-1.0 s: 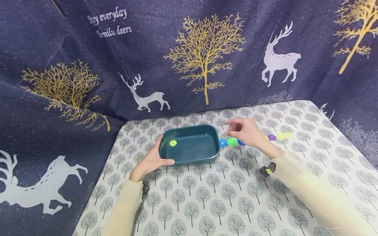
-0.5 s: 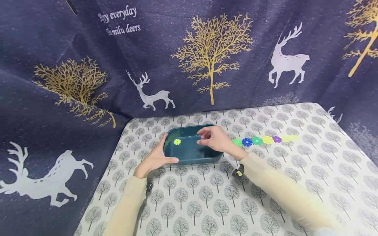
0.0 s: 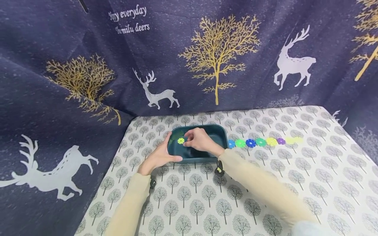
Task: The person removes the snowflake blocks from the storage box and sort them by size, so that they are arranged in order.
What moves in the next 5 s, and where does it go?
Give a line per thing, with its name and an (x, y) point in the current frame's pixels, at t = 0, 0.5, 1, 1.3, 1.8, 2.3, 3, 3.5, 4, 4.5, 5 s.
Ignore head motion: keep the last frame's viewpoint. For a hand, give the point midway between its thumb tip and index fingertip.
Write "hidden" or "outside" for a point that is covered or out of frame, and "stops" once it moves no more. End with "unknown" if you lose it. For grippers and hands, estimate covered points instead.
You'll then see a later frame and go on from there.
yellow-green snowflake block: (181, 140) (181, 140) (179, 142) (179, 143) (179, 144) (178, 145) (179, 146) (183, 145) (192, 144) (208, 141) (228, 138)
right hand: (183, 141) (181, 145) (179, 146) (179, 146) (178, 146) (176, 146) (178, 147) (180, 146) (188, 146) (206, 142) (226, 140)

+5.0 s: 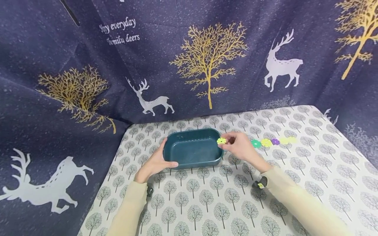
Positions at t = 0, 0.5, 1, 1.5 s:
yellow-green snowflake block: (221, 141) (249, 136) (282, 130) (302, 134)
right hand: (219, 143) (247, 137) (281, 130) (302, 134)

